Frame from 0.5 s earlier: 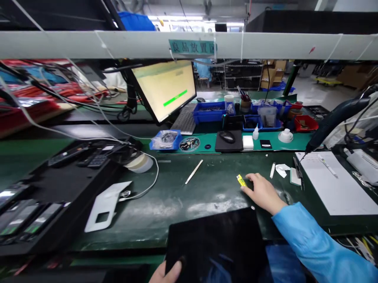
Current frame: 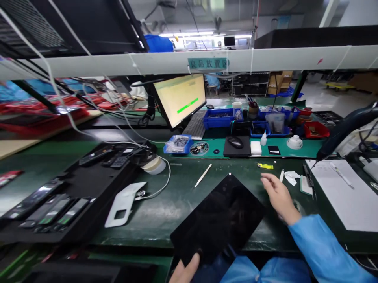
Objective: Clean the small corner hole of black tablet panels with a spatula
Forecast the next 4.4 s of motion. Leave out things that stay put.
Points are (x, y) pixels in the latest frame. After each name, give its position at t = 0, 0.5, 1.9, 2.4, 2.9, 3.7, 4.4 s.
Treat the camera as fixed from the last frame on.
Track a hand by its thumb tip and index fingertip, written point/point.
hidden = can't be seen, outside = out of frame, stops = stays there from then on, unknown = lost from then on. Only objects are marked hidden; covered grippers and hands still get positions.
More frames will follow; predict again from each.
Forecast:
black tablet panel: hidden (256, 240) (261, 255) (236, 258) outside outside outside
right hand: (264, 178)/(261, 175) (281, 209)/(275, 200) (286, 230)/(280, 217) (273, 234)/(269, 222) (269, 246)/(263, 239) (275, 254)/(262, 242) (277, 255)/(270, 251)

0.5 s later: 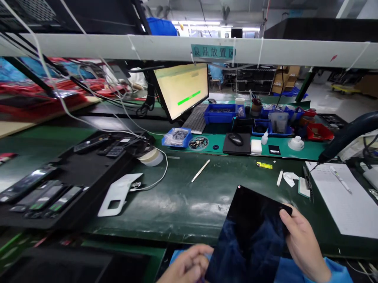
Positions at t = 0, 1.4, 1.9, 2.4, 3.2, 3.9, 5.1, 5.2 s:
black tablet panel: (251, 240) (256, 255) (230, 257) outside outside outside (248, 264) (247, 264)
right hand: (279, 210)/(273, 201) (282, 232)/(277, 218) (269, 235)/(265, 223) (264, 248)/(259, 240) (271, 256)/(257, 244) (272, 257)/(266, 253) (266, 262)/(253, 264) (267, 263)/(252, 264)

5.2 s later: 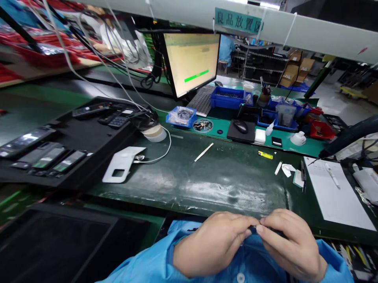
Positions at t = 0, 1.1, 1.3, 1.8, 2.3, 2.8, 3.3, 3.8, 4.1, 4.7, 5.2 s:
black tablet panel: (248, 231) (248, 232) (250, 233) (248, 241) (246, 242) (247, 240) (250, 237) (228, 212) (220, 227) (216, 224) (216, 216)
white wiping cloth: (288, 169) (288, 169) (288, 169) (288, 169) (288, 169) (288, 169) (288, 169) (288, 169) (287, 169) (252, 191) (252, 191)
left hand: (250, 234)/(267, 228) (248, 178)/(256, 193) (250, 179)/(249, 199) (258, 197)/(254, 206) (257, 206)/(263, 198) (256, 208)/(262, 199) (258, 215)/(261, 211) (236, 199)/(235, 197) (223, 223)/(224, 221) (218, 213)/(219, 210) (218, 214)/(218, 209)
right hand: (265, 232)/(254, 231) (261, 192)/(252, 182) (257, 195)/(248, 184) (257, 201)/(248, 191) (256, 202)/(251, 192) (258, 201)/(251, 191) (263, 199)/(256, 189) (255, 191)/(251, 181) (285, 167)/(287, 165) (266, 164)/(267, 163) (271, 125)/(273, 124)

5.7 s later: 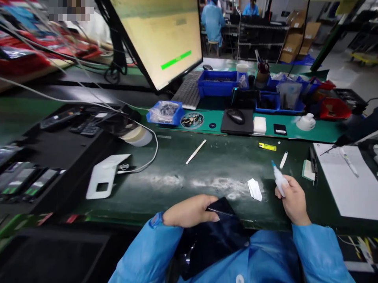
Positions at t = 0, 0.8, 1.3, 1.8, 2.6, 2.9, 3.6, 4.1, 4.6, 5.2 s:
black tablet panel: (213, 238) (212, 239) (211, 238) (211, 237) (211, 238) (211, 238) (209, 242) (211, 237) (209, 239) (200, 258)
small squeeze bottle with blue tip: (280, 180) (275, 190) (275, 189) (275, 189) (275, 189) (275, 188) (279, 188) (301, 129) (299, 124) (291, 129)
left hand: (219, 221)/(216, 219) (220, 221)/(219, 219) (221, 220)/(219, 220) (221, 221)/(219, 219) (220, 221)/(219, 219) (221, 221)/(218, 220) (219, 221)/(217, 219) (218, 220)/(218, 218) (217, 220)/(217, 217) (218, 237)/(218, 232)
right hand: (281, 184)/(277, 180) (273, 188)/(272, 184) (272, 188)/(272, 184) (273, 188)/(272, 184) (273, 188)/(273, 183) (273, 188)/(273, 184) (280, 185)/(277, 182) (296, 130)/(296, 130) (294, 122)/(299, 120) (248, 184)/(250, 184)

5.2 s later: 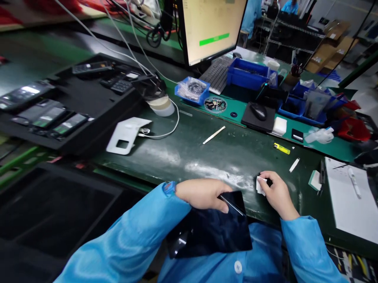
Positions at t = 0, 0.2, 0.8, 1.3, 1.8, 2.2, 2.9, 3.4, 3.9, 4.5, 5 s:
black tablet panel: (210, 228) (211, 244) (217, 251) (216, 257) (217, 259) (218, 261) (219, 263) stops
white wiping cloth: (261, 186) (257, 202) (250, 214) (251, 220) (250, 217) (252, 227) (252, 223) (254, 225) (255, 227) (256, 232) (254, 227)
left hand: (228, 215)/(228, 210) (230, 232)/(232, 228) (235, 238)/(237, 232) (237, 244)/(249, 233) (236, 242)/(246, 233) (237, 243)/(249, 234) (236, 248)/(247, 238) (237, 248)/(249, 239) (238, 249)/(250, 239) (239, 250)/(252, 238) (239, 252)/(252, 240)
right hand: (258, 178)/(259, 179) (258, 196)/(258, 197) (256, 225)/(246, 218) (258, 228)/(250, 221) (257, 226)/(248, 219) (259, 234)/(252, 227) (258, 232)/(252, 224) (260, 233)/(254, 226) (261, 231)/(254, 225) (263, 236)/(254, 229) (263, 237)/(254, 231)

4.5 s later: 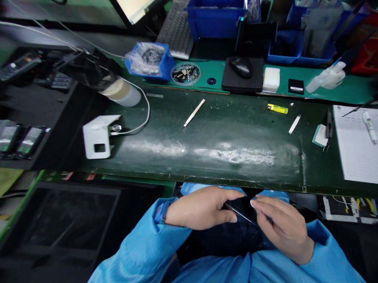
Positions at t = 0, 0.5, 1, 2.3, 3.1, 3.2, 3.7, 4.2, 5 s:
black tablet panel: (219, 236) (219, 237) (220, 232) (220, 238) (223, 234) (224, 235) (222, 235) (222, 236) (210, 237)
white wiping cloth: (253, 202) (250, 198) (257, 201) (247, 198) (251, 194) (247, 193) (252, 199) (251, 201) (265, 185)
left hand: (237, 221)/(251, 208) (238, 223)/(251, 209) (233, 219)/(244, 206) (237, 223)/(244, 215) (240, 219)/(246, 209) (241, 220)/(244, 211) (237, 218)/(246, 207) (237, 221)/(246, 210) (223, 216)/(232, 208)
right hand: (261, 204)/(249, 201) (261, 205)/(249, 202) (260, 193)/(257, 192) (256, 207)/(246, 201) (259, 202)/(249, 197) (257, 203)/(246, 197) (258, 207)/(248, 202) (258, 207)/(249, 202) (274, 183)/(272, 178)

